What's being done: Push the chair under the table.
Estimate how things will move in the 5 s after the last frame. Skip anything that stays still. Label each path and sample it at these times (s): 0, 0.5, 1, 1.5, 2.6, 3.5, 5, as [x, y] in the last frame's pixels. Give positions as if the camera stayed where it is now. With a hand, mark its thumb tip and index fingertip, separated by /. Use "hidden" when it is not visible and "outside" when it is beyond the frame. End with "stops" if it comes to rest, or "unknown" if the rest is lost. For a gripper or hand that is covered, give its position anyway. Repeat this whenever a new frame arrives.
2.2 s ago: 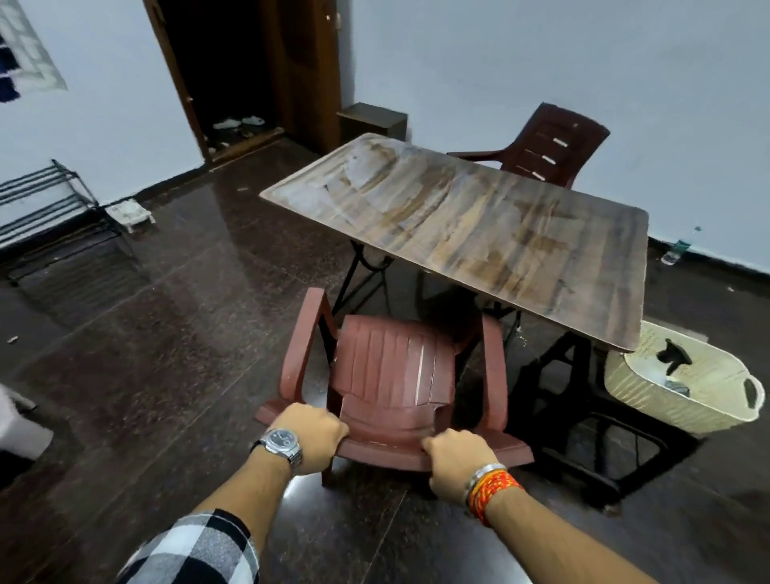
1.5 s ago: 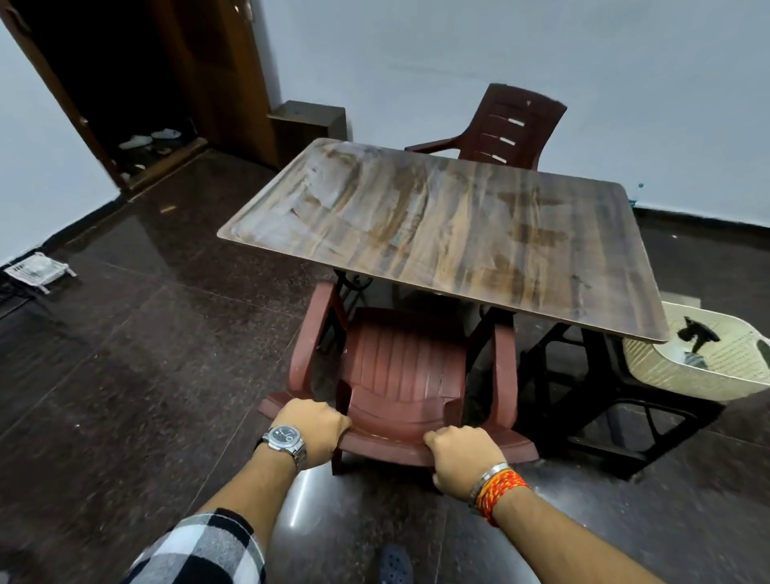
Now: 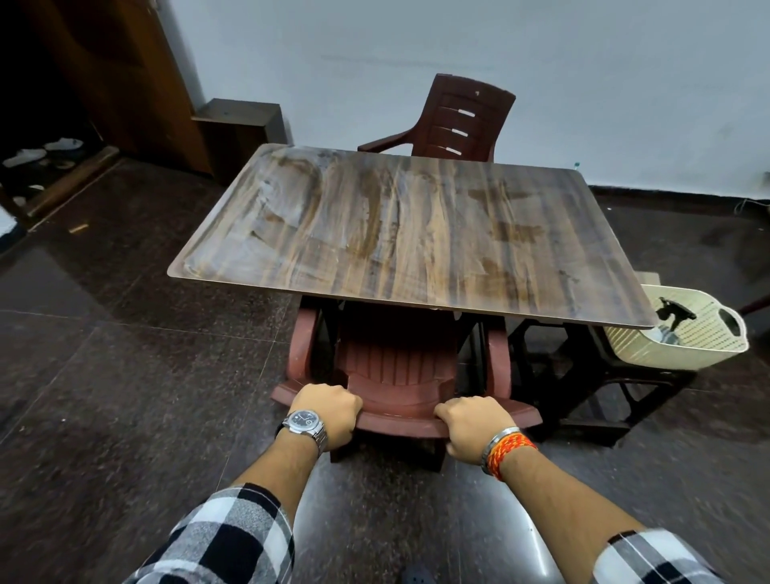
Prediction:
left hand: [340, 422]/[347, 413] [368, 363]/[348, 335] [192, 280]/[181, 245] [86, 185]/[70, 152] [192, 86]/[204, 64] [362, 62]/[380, 43] [483, 94]/[481, 100]
right hand: [448, 437]/[444, 417] [391, 365]/[399, 340] [223, 282]/[239, 245] [121, 185]/[137, 151] [212, 94]/[229, 82] [372, 61]/[388, 57] [462, 88]/[462, 87]

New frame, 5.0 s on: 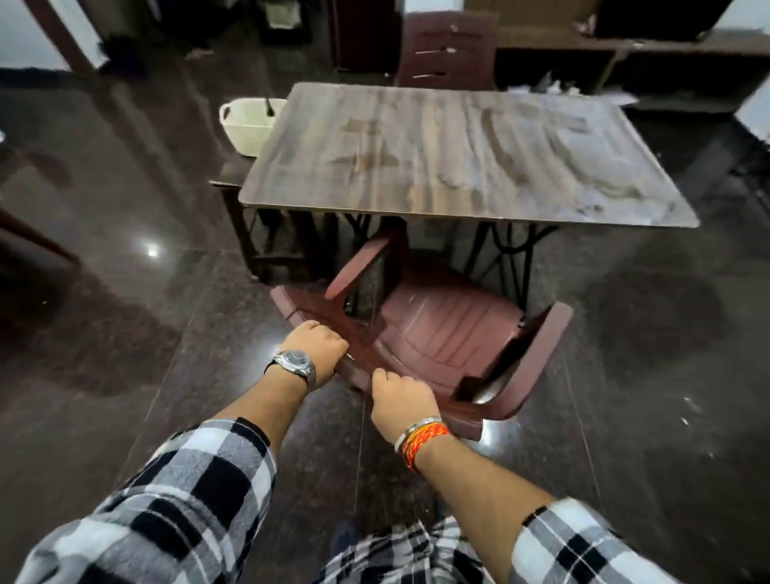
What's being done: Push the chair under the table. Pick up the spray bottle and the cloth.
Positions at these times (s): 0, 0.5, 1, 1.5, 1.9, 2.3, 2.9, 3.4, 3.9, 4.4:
maroon plastic armchair: [421, 343] [442, 333] [461, 307] [469, 291] [468, 287] [468, 286] [451, 343] [451, 343] hidden hidden
left hand: [334, 356]/[338, 354] [405, 390]/[406, 377] [435, 340]/[436, 340] [452, 310]/[451, 311] [442, 311]/[442, 308] [477, 328]/[447, 312] [326, 206]/[320, 185] [243, 161]/[235, 142] [231, 113]/[220, 95] [260, 110]/[252, 96]
right hand: [382, 421]/[384, 407] [482, 411]/[482, 399] [523, 361]/[518, 353] [537, 320]/[535, 315] [524, 317]/[525, 310] [505, 320]/[501, 296] [358, 205]/[371, 198] [265, 152]/[275, 131] [251, 108]/[267, 101] [258, 103]/[272, 98]

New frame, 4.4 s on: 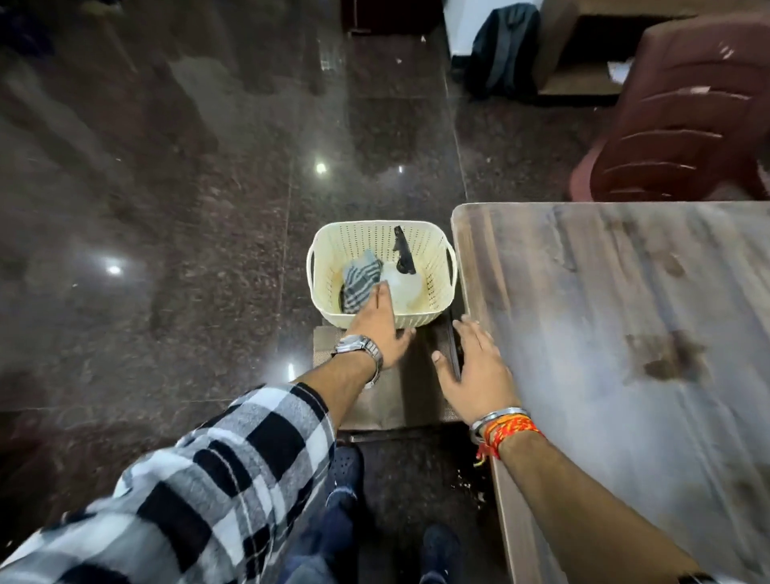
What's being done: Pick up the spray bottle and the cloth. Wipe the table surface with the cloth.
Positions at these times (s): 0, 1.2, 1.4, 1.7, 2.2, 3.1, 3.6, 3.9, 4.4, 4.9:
white spray bottle with black nozzle: [403, 277] [343, 257] [338, 259] [393, 266] [501, 376] [585, 438] [629, 476] [670, 504] [684, 519] [667, 503]
blue-green checked cloth: [360, 279] [372, 266] [368, 268] [445, 224] [658, 359] [739, 406] [769, 405] outside [753, 401] [742, 383]
left hand: [412, 324]/[377, 276] [348, 218]/[343, 232] [343, 218]/[339, 232] [419, 195]/[404, 229] [573, 285]/[539, 314] [672, 356]/[634, 382] [709, 395]/[671, 416] [740, 416]/[699, 433] [743, 416]/[714, 446] [715, 399]/[695, 429]
right hand: [438, 350]/[455, 316] [357, 316]/[361, 294] [360, 305]/[369, 293] [443, 234]/[462, 248] [642, 355]/[671, 379] [717, 403]/[754, 428] [745, 402]/outside outside [744, 404]/outside [683, 398]/[713, 383]

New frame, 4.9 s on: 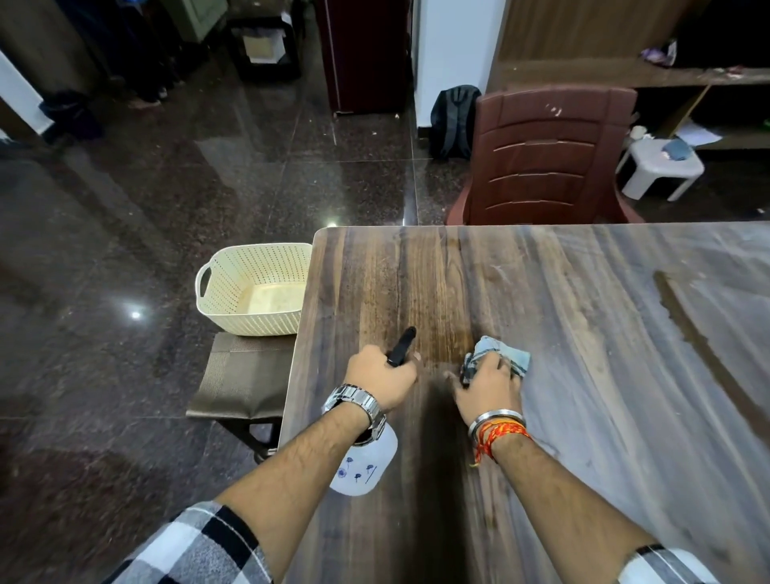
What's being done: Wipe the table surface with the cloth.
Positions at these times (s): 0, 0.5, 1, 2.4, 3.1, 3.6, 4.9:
white spray bottle with black nozzle: [367, 436] [380, 422] [375, 427] [335, 324] [322, 341] [331, 360] [255, 519]
blue-green checked cloth: [496, 359] [484, 350] [479, 361] [364, 246] [377, 238] [443, 238] [383, 318]
left hand: [417, 353]/[398, 376] [423, 340]/[415, 364] [432, 350]/[410, 369] [353, 257]/[352, 280] [336, 273]/[335, 294] [350, 287]/[346, 312] [296, 402]/[289, 435]
right hand: [452, 374]/[486, 364] [516, 345]/[514, 331] [512, 380]/[512, 357] [342, 268]/[338, 253] [354, 246]/[356, 232] [424, 247]/[430, 233] [353, 327]/[362, 310]

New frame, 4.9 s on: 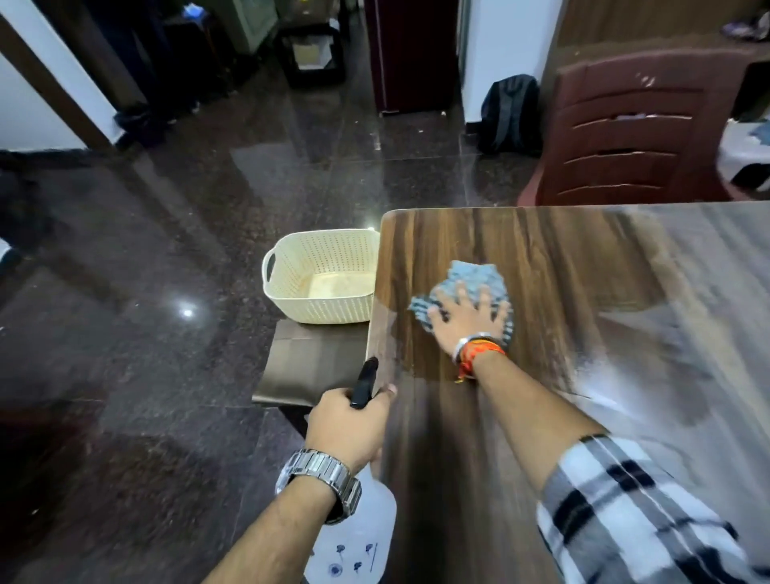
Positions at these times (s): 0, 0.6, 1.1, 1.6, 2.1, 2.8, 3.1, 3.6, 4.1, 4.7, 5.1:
white spray bottle with black nozzle: [351, 506] outside outside outside outside outside outside outside outside outside outside
blue-green checked cloth: [464, 301] [599, 410] [405, 481] outside outside outside outside outside outside outside outside
left hand: [389, 381]/[381, 416] [377, 451]/[368, 494] [393, 551]/outside outside outside outside outside outside outside outside outside
right hand: [432, 310]/[438, 293] [557, 425]/[569, 396] [372, 565]/[370, 519] outside/[630, 537] outside outside outside outside outside outside outside

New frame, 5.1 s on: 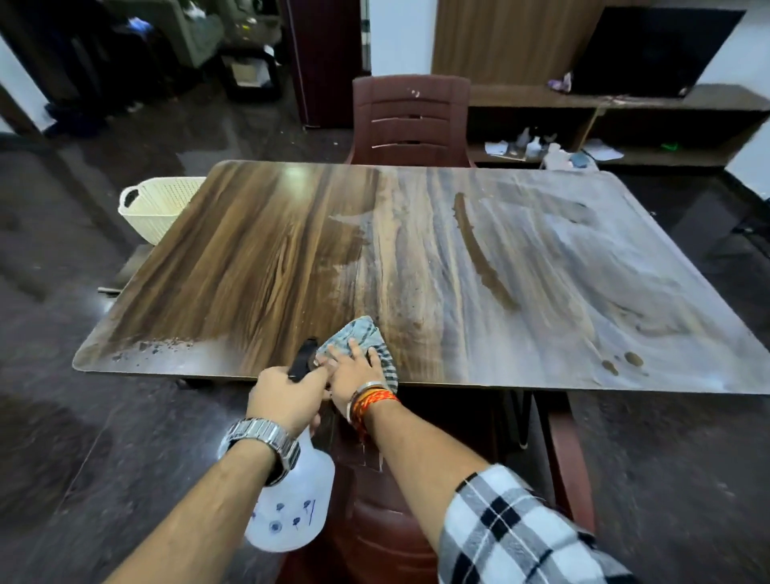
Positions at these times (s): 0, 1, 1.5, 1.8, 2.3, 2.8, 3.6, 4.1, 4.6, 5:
white spray bottle with black nozzle: [292, 476] [548, 487] [611, 446] [646, 400] [684, 373] [568, 373] [564, 358] [662, 331] [686, 323] [720, 270]
blue-green checked cloth: [360, 348] [498, 355] [711, 359] [606, 345] [689, 331] [550, 329] [500, 217] [530, 229] [592, 309] [564, 184]
left hand: [330, 360]/[325, 392] [553, 382]/[556, 410] [629, 352]/[619, 382] [648, 326]/[656, 341] [670, 297]/[677, 320] [529, 295]/[534, 319] [507, 297]/[519, 312] [597, 279]/[608, 297] [616, 282]/[627, 295] [656, 252]/[677, 254]
right hand: [335, 380]/[321, 351] [488, 403]/[468, 366] [685, 365]/[673, 348] [593, 377]/[572, 355] [669, 337]/[657, 316] [567, 364]/[536, 359] [492, 234]/[479, 227] [539, 243]/[516, 242] [645, 333]/[623, 345] [567, 197]/[549, 193]

